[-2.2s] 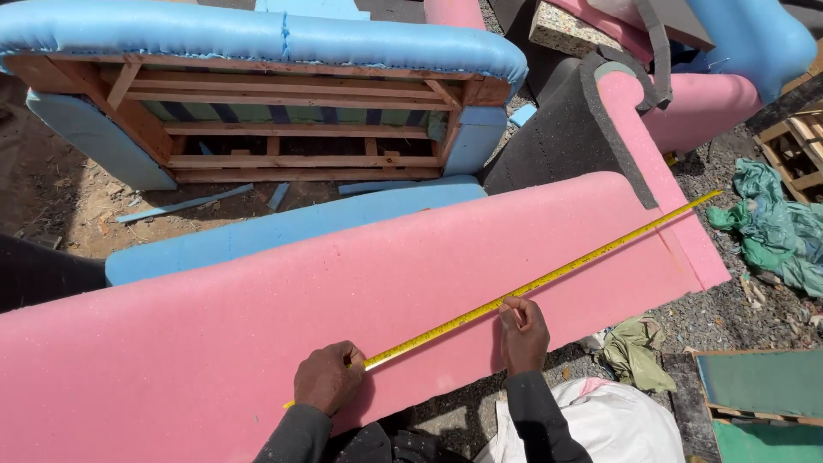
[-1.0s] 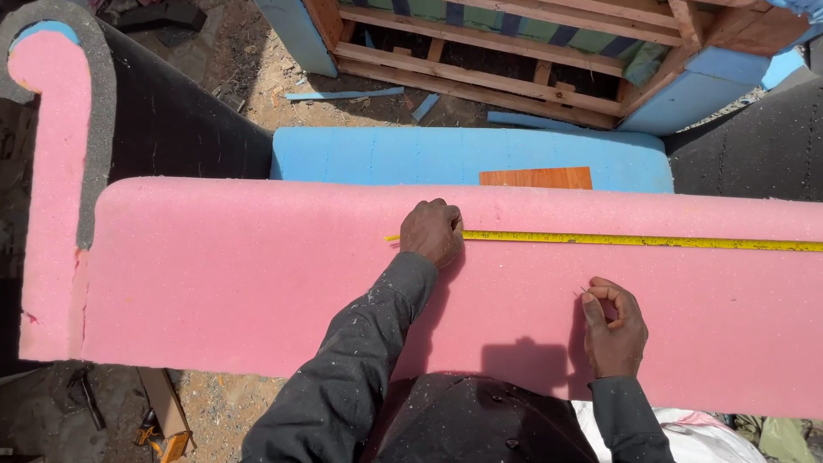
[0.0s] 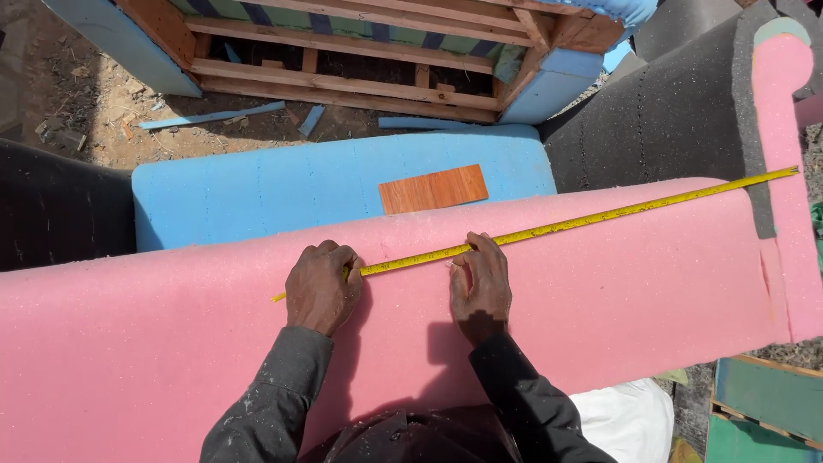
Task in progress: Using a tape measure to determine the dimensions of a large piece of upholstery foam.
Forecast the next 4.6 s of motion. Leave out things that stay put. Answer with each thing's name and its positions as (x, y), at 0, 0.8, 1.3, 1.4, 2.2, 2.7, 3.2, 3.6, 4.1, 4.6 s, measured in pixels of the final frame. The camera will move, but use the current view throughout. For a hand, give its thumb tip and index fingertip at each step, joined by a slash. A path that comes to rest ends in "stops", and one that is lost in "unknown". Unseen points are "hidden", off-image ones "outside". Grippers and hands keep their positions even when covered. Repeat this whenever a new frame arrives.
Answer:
yellow tape measure: (366, 270) (395, 267) (382, 257) (382, 255) (384, 259) (383, 260) (380, 260) (383, 261) (388, 264) (402, 363)
small metal nail: (454, 266) (480, 264) (437, 269) (418, 270) (396, 285) (409, 297) (400, 274) (399, 307) (421, 334) (452, 395)
left hand: (356, 272)/(352, 276) (373, 269)/(375, 270) (370, 258)/(370, 258) (371, 258)/(371, 258) (372, 258)/(372, 259) (364, 274)/(370, 268) (365, 267)/(369, 261) (365, 265)/(369, 264) (375, 266)/(372, 269) (387, 366)/(383, 374)
right hand: (457, 267)/(457, 265) (481, 270)/(482, 267) (440, 269)/(442, 267) (424, 272)/(425, 269) (406, 293)/(404, 292) (414, 303)/(410, 299) (404, 276)/(403, 274) (401, 313)/(403, 311) (427, 343)/(425, 342) (457, 396)/(455, 398)

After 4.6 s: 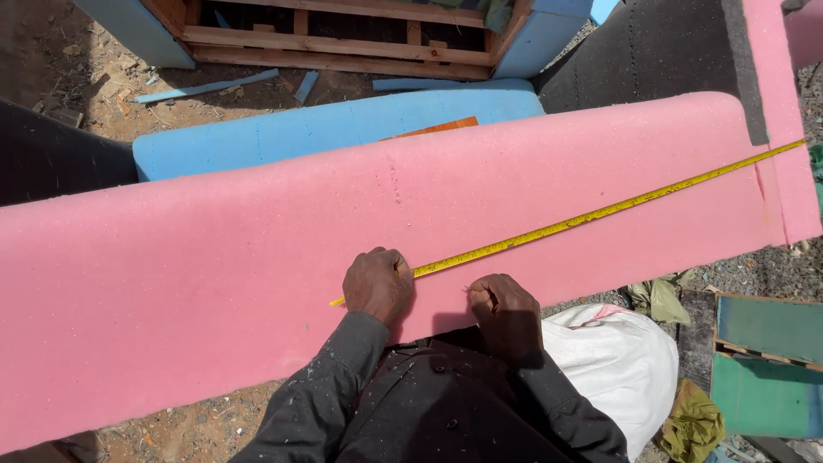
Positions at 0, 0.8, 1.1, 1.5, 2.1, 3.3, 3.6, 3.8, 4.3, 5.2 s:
yellow tape measure: (418, 271) (419, 290) (413, 285) (411, 288) (415, 285) (416, 287) (416, 291) (418, 295) (409, 309) (406, 304)
small metal nail: (469, 291) (470, 315) (440, 296) (418, 292) (429, 322) (424, 310) (456, 339) (491, 308) (559, 274) (547, 270)
left hand: (404, 275)/(401, 282) (403, 286)/(403, 292) (403, 286)/(400, 285) (403, 287)/(399, 286) (405, 288)/(401, 287) (405, 287)/(401, 285) (408, 290)/(401, 289) (408, 295)/(402, 297) (398, 308)/(397, 311) (396, 304)/(393, 307)
right hand: (474, 291)/(472, 293) (473, 317)/(474, 317) (444, 302)/(446, 298) (425, 300)/(425, 298) (430, 300)/(431, 303) (428, 312)/(434, 315) (462, 341)/(463, 337) (492, 312)/(493, 311) (563, 281)/(565, 280) (551, 274)/(552, 271)

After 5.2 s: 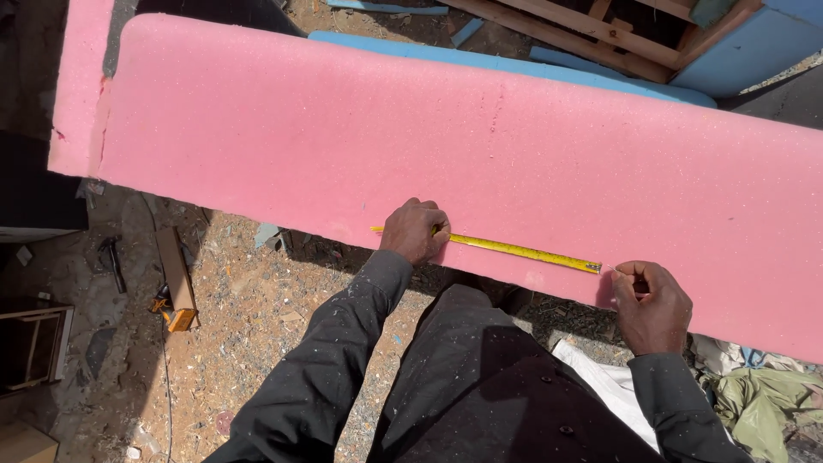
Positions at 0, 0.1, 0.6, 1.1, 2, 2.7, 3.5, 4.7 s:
yellow tape measure: (455, 238) (457, 241) (461, 241) (465, 239) (469, 242) (466, 240) (465, 241) (555, 263)
small metal nail: (615, 270) (611, 270) (564, 272) (541, 261) (544, 262) (576, 271) (570, 264) (632, 348)
left hand: (446, 232)/(443, 235) (451, 235)/(443, 235) (454, 238)/(443, 239) (453, 240)/(445, 241) (458, 240)/(448, 239) (457, 240)/(446, 238) (457, 241)/(445, 240) (552, 263)/(539, 260)
right hand: (616, 275)/(620, 275) (613, 272)/(614, 273) (569, 275)/(570, 273) (544, 265)/(545, 266) (545, 264)/(549, 265) (583, 277)/(583, 275) (575, 273)/(574, 269) (637, 354)/(638, 352)

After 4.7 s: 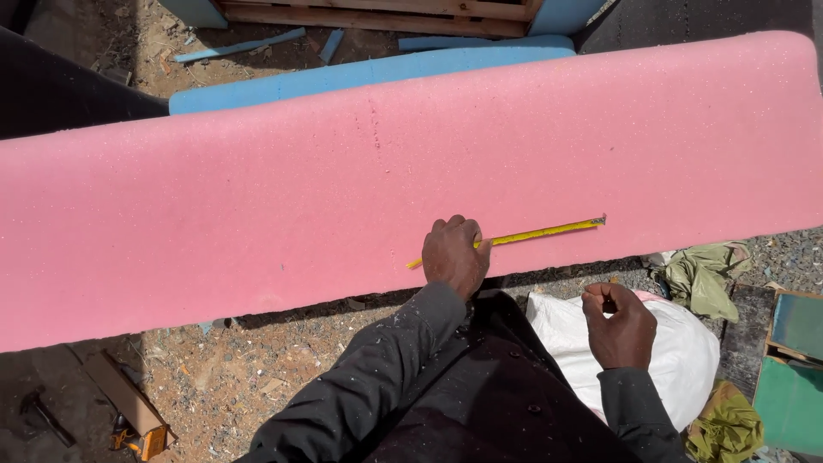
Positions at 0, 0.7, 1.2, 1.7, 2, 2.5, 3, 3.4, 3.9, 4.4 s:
yellow tape measure: (491, 242) (495, 242) (497, 240) (495, 239) (498, 242) (579, 237) (597, 230) stops
small metal nail: (585, 291) (617, 231) (603, 228) (603, 248) (600, 242) (666, 251) (672, 266) (703, 227) (696, 217) (698, 220)
left hand: (488, 242)/(476, 244) (490, 242)/(477, 247) (489, 242)/(479, 244) (488, 242)/(479, 244) (489, 243)/(478, 245) (569, 237)/(558, 241) (590, 231)/(578, 235) (585, 235)/(571, 233) stops
right hand: (591, 295)/(592, 292) (623, 233)/(621, 233) (607, 237)/(607, 233) (611, 256)/(609, 255) (608, 252)/(606, 252) (675, 260)/(676, 254) (679, 271)/(681, 265) (705, 231)/(708, 231) (706, 222)/(705, 216) (706, 225)/(700, 227)

